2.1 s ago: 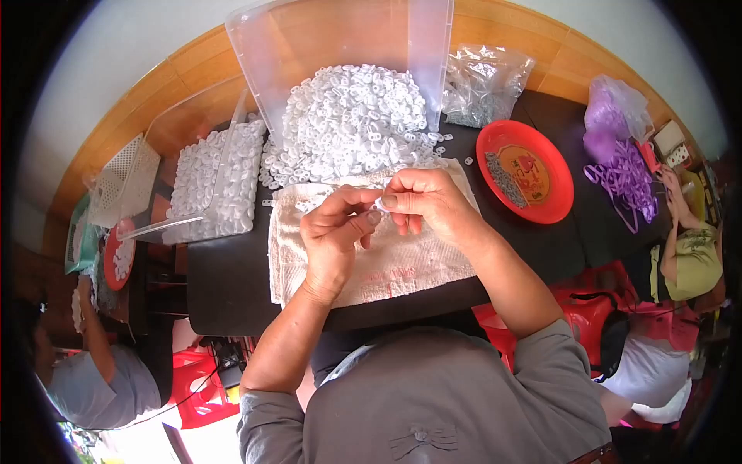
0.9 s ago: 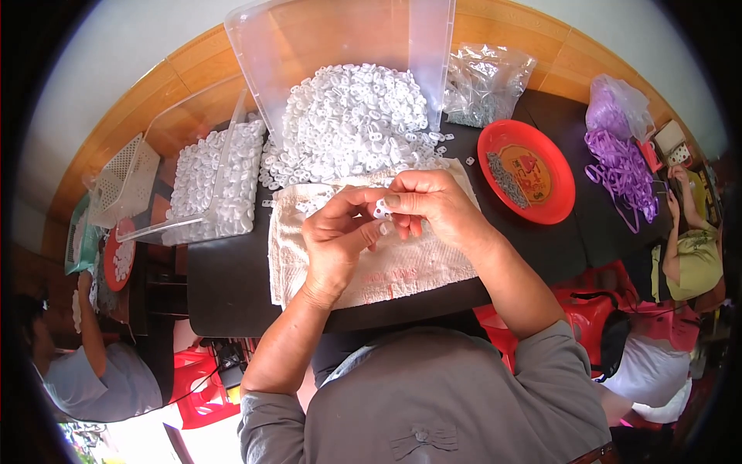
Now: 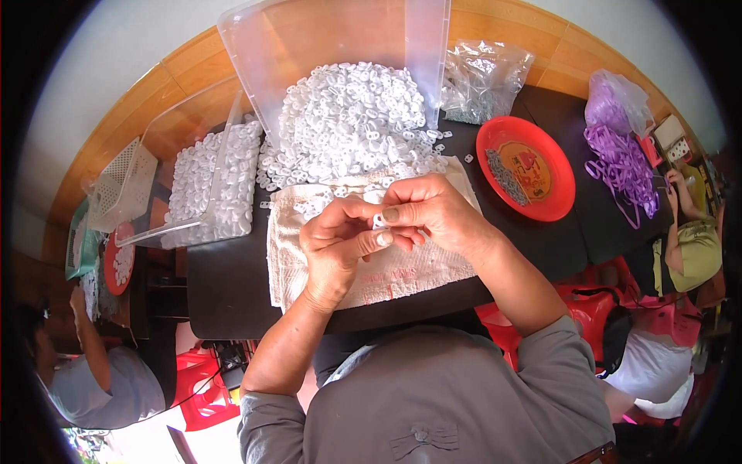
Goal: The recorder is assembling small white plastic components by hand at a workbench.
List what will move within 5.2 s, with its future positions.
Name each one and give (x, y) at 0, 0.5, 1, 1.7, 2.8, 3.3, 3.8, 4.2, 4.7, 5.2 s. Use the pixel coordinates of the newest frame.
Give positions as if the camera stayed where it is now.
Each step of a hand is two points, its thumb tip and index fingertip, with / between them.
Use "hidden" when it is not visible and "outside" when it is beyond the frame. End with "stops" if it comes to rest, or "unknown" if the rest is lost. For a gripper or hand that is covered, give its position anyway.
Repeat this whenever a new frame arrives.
small white plastic component: (379, 222) (382, 223) (378, 230) (177, 186) hidden hidden hidden hidden hidden hidden
left hand: (393, 234)/(381, 214) (394, 239)/(385, 216) (396, 246)/(378, 228) (185, 190)/(168, 177) (383, 225)/(382, 219) (395, 210)/(396, 212) (394, 211)/(394, 209) (387, 212)/(388, 210) (382, 215)/(384, 213) (374, 205)/(378, 207)
right hand: (383, 213)/(386, 225) (385, 213)/(387, 224) (382, 222)/(388, 234) (431, 186)/(430, 183) (422, 203)/(419, 200) (415, 209)/(402, 197) (409, 208)/(395, 195) (407, 207)/(392, 191) (400, 208)/(382, 190) (407, 198)/(396, 191)

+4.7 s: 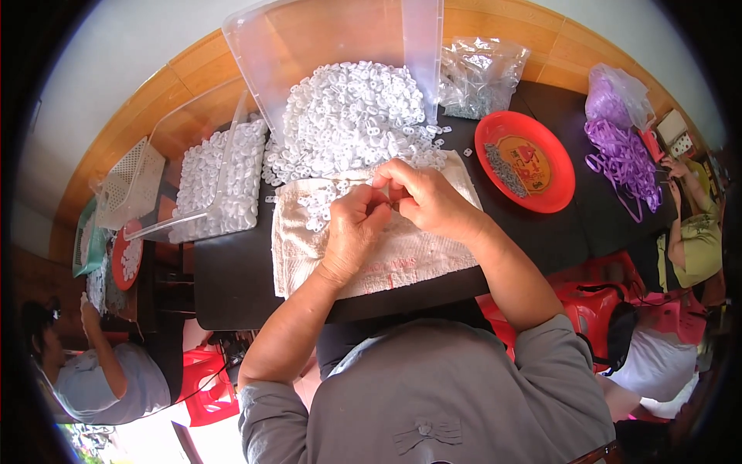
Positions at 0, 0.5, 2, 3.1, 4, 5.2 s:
left hand: (384, 207)/(385, 205) (376, 197)/(379, 199) (379, 204)/(372, 178) (292, 275)/(223, 149) (347, 181)/(344, 168) (378, 179)/(382, 178)
right hand: (401, 200)/(383, 182) (408, 191)/(397, 184) (383, 191)/(382, 189) (396, 167)/(397, 167) (405, 162)/(402, 160) (396, 175)/(389, 173)

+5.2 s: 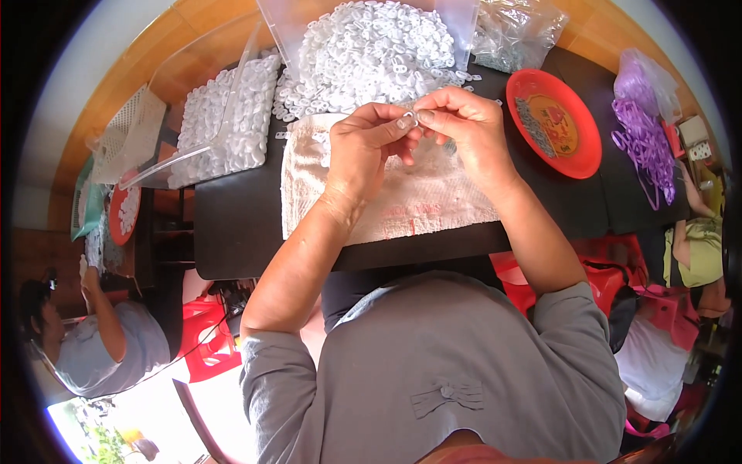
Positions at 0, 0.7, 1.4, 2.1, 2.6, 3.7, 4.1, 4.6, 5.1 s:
small white plastic component: (409, 117) (407, 116) (401, 114) (407, 121) (381, 110) (394, 113) (377, 111) (380, 113) (394, 114)
left hand: (405, 116)/(408, 117) (403, 120)/(403, 119) (396, 124)/(395, 122) (405, 125)/(405, 126) (373, 108)/(376, 108) (394, 116)/(394, 117) (369, 109)/(372, 111) (374, 113)/(375, 113) (390, 115)/(390, 116)
right hand: (425, 113)/(418, 111) (420, 115)/(417, 115) (422, 110)/(416, 109) (425, 123)/(419, 122) (444, 84)/(439, 89) (440, 102)/(432, 98) (427, 119)/(421, 118) (432, 127)/(430, 125) (422, 111)/(421, 111)

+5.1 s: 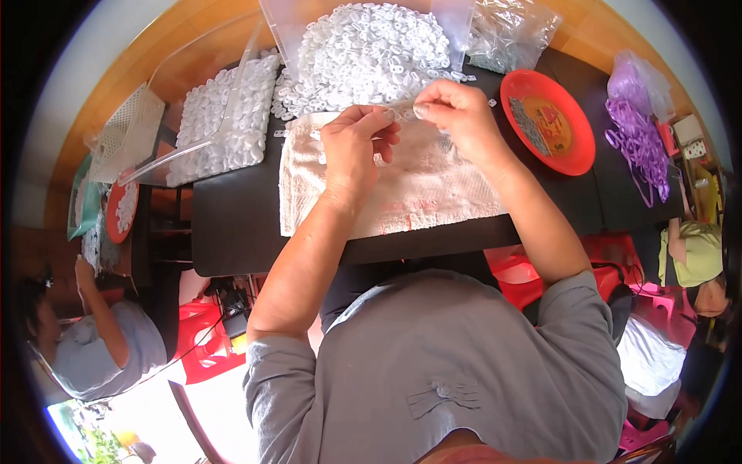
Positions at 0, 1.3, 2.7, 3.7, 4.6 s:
small white plastic component: (391, 113) (407, 115) (416, 125) (414, 134) (411, 142)
left hand: (386, 114)/(387, 114) (399, 121)/(399, 123) (424, 139)/(414, 118) (429, 149)/(413, 134) (429, 155)/(414, 140)
right hand: (418, 110)/(417, 110) (420, 110)/(417, 111) (425, 117)/(426, 131) (421, 126)/(417, 138) (419, 131)/(417, 145)

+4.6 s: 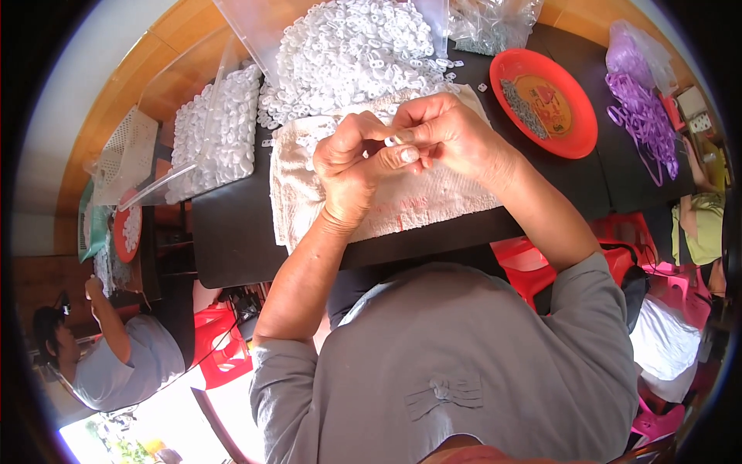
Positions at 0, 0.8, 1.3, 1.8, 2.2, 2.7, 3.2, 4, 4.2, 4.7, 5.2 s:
small white plastic component: (393, 142) (393, 122) hidden hidden hidden hidden hidden hidden hidden hidden hidden
left hand: (413, 154)/(396, 140) (406, 131)/(388, 120) (138, 120)/(129, 119) (387, 137)/(390, 130) (385, 130)/(382, 133) (364, 130)/(370, 112) (385, 121)/(386, 110) (388, 119)/(386, 118) (414, 106)/(411, 98) (376, 140)/(376, 135) (387, 111)/(386, 104)
right hand: (400, 129)/(401, 143) (403, 105)/(403, 121) (437, 68)/(436, 85) (412, 73)/(416, 75) (376, 112)/(381, 102) (373, 119)/(372, 108) (412, 113)/(408, 109) (440, 70)/(439, 73) (435, 75)/(433, 76) (435, 73)/(434, 77) (426, 81)/(427, 83)

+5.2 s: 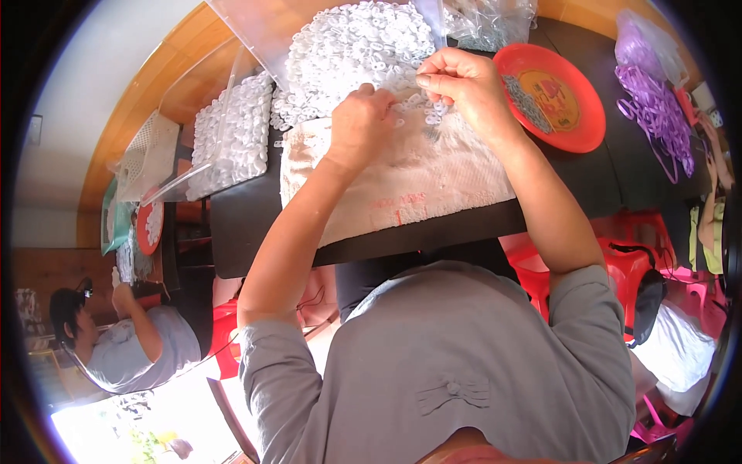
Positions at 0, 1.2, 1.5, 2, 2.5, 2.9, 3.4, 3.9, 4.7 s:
left hand: (390, 110)/(389, 103) (376, 99)/(384, 92) (403, 101)/(402, 99) (393, 101)/(393, 95) (386, 95)/(385, 94) (394, 107)/(397, 103) (395, 122)/(391, 118) (364, 134)/(366, 129) (357, 143)/(356, 140)
right hand: (421, 79)/(422, 81) (417, 108)/(424, 105) (422, 96)/(427, 100) (421, 99)/(424, 99) (421, 99)/(424, 99) (420, 101)/(424, 100) (418, 103)/(421, 102) (417, 105)/(420, 103) (412, 103)/(416, 99)

